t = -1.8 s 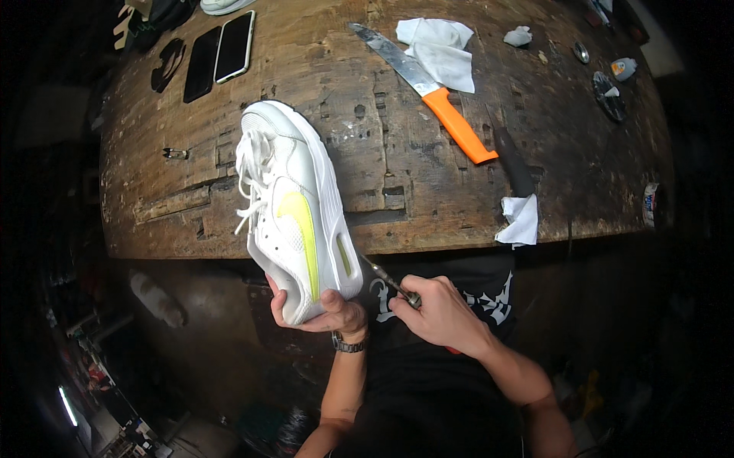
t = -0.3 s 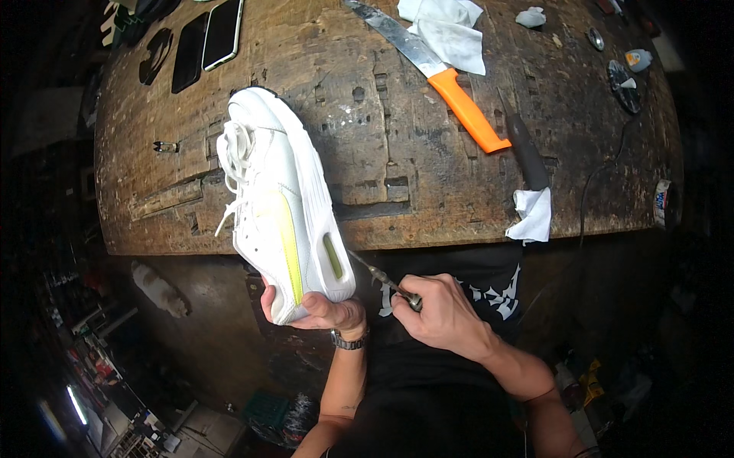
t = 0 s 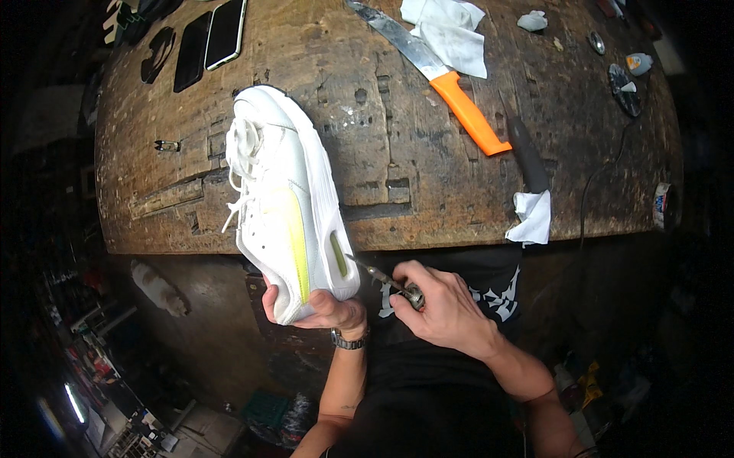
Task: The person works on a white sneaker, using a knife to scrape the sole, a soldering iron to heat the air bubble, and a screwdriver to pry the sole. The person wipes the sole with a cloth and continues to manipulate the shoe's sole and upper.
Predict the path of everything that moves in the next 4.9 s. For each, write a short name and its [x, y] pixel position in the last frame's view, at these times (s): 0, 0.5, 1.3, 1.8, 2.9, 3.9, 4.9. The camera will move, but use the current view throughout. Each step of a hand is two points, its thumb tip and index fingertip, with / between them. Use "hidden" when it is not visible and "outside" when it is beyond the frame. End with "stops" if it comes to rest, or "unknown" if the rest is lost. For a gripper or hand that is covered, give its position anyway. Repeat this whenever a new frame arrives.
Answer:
orange-handled soldering iron: [413, 295] [416, 275] [416, 273] [418, 275] stops
left hand: [311, 291]/[265, 286] [306, 292]/[258, 280] [303, 291]/[258, 278] stops
right hand: [399, 294]/[401, 271] [410, 274]/[400, 218] [417, 275]/[397, 219] [417, 275]/[398, 219] [424, 278]/[398, 221] stops

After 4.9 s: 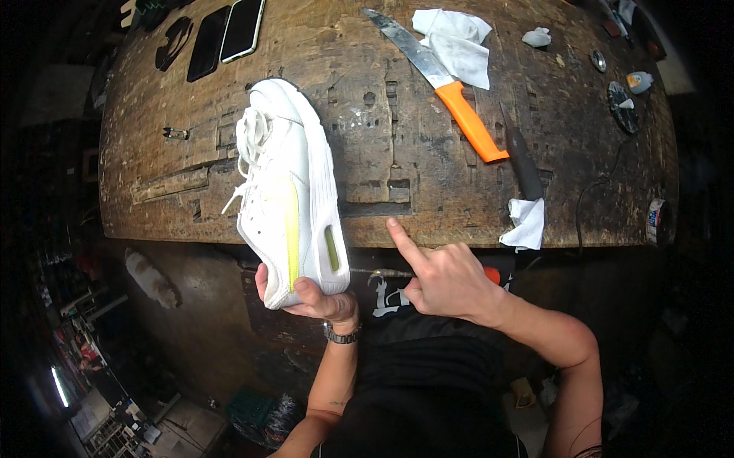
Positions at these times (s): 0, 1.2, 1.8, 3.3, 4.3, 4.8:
orange-handled soldering iron: [417, 275] [551, 253] [585, 160] stops
small white cloth: [524, 224] [524, 224] [510, 218] hidden [397, 256] [386, 223]
left hand: [299, 279]/[256, 263] [317, 271]/[288, 257] [316, 267]/[305, 250] [313, 275]/[310, 252] [336, 271]/[335, 262] [333, 268]/[331, 261]
right hand: [417, 282]/[398, 219] [523, 295]/[562, 205] [527, 209]/[544, 212] [674, 223]/[674, 219] [359, 242]/[370, 247] [351, 216]/[363, 225]

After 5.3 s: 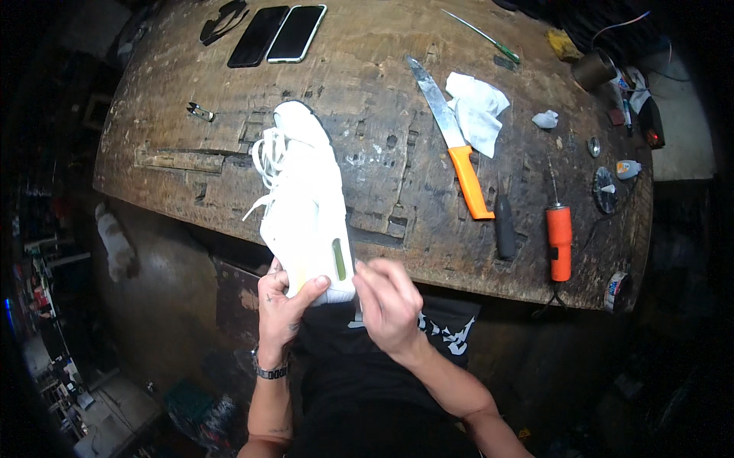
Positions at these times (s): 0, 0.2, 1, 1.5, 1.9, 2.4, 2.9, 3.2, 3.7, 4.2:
white sneaker with yellow swoosh: [305, 206] [304, 206] [306, 206] [307, 205] [304, 205] [287, 287] [305, 281] stops
small white cloth: [380, 290] [380, 305] [379, 281] [380, 272] [380, 265] [339, 242] [374, 266] [364, 265] [343, 243] [348, 222]
left hand: [323, 279]/[321, 272] [321, 279]/[320, 272] [323, 277]/[322, 268] [325, 279]/[324, 272] [328, 285]/[302, 272] [317, 316]/[300, 302] [338, 307]/[330, 298] [344, 310]/[332, 289] [349, 313]/[338, 291] [339, 307]/[331, 295]
right hand: [358, 276]/[359, 268] [368, 296]/[370, 285] [354, 265]/[359, 259] [349, 301]/[351, 296] [363, 254]/[365, 245] [328, 236]/[326, 227] [354, 260]/[355, 247] [334, 262]/[333, 253] [327, 252]/[334, 247] [333, 221]/[338, 218]

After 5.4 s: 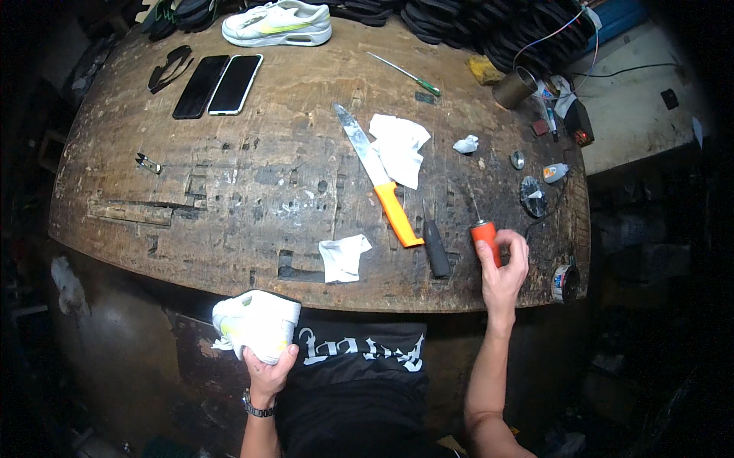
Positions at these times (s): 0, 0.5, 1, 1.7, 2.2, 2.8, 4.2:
orange-handled soldering iron: [484, 239] [492, 281] [363, 318] [366, 293] [364, 288] [366, 286] [371, 297]
left hand: [293, 345]/[282, 335] [305, 352]/[291, 334] [310, 353]/[295, 334] [315, 357]/[302, 335] stops
right hand: [483, 246]/[500, 234] [484, 302]/[490, 245] [351, 337]/[360, 311] [356, 298]/[367, 284] [358, 292]/[368, 277] [359, 290]/[368, 276] [362, 299]/[369, 286]

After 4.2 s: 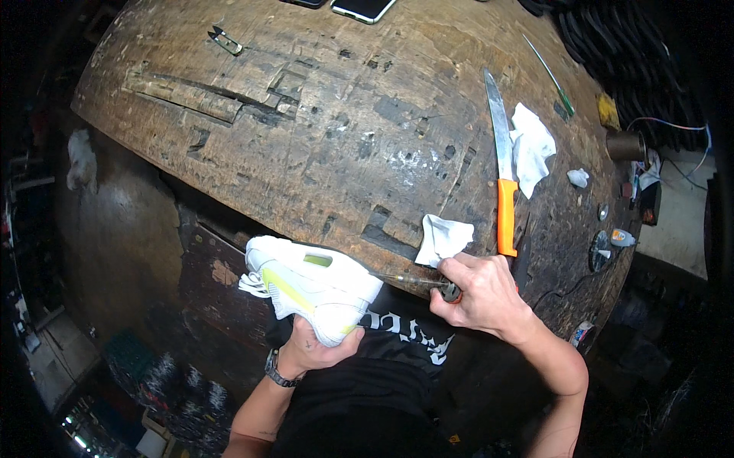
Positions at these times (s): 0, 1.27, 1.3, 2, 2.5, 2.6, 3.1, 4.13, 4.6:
orange-handled soldering iron: [451, 292] [434, 321] [433, 320] [426, 321] stops
left hand: [361, 337]/[353, 307] [331, 281]/[332, 277] [330, 280]/[331, 277] [329, 276]/[330, 277] stops
right hand: [438, 290]/[452, 279] [421, 324]/[441, 317] [421, 322]/[441, 316] [415, 320]/[431, 317] [415, 321]/[430, 317] stops

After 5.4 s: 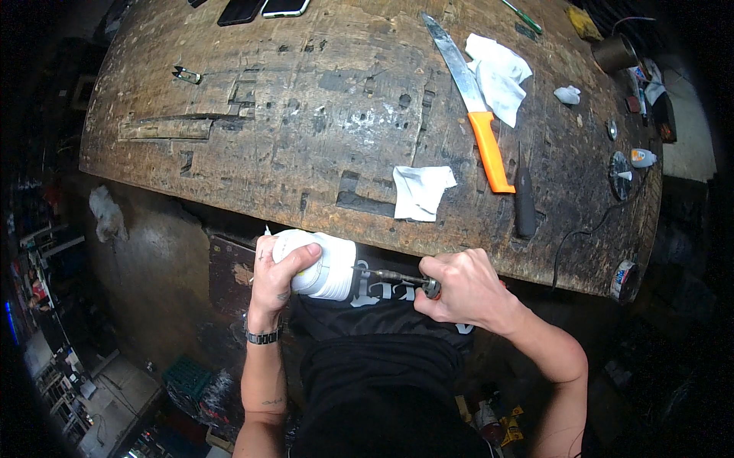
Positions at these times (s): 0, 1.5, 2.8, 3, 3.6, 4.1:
white sneaker with yellow swoosh: [318, 264] [317, 265] [316, 267] [311, 276] [304, 304] [308, 305]
orange-handled soldering iron: [432, 287] [432, 290] [432, 269] [436, 263] [429, 276] [426, 282]
left hand: [313, 251]/[318, 250] [315, 247]/[321, 250] [328, 301]/[327, 259] [327, 320]/[324, 294] [297, 246]/[309, 241] [301, 250]/[311, 244]
right hand: [426, 290]/[442, 282] [426, 294]/[442, 284] [417, 281]/[431, 269] [419, 277]/[432, 263] [404, 292]/[424, 269] [415, 287]/[430, 278]

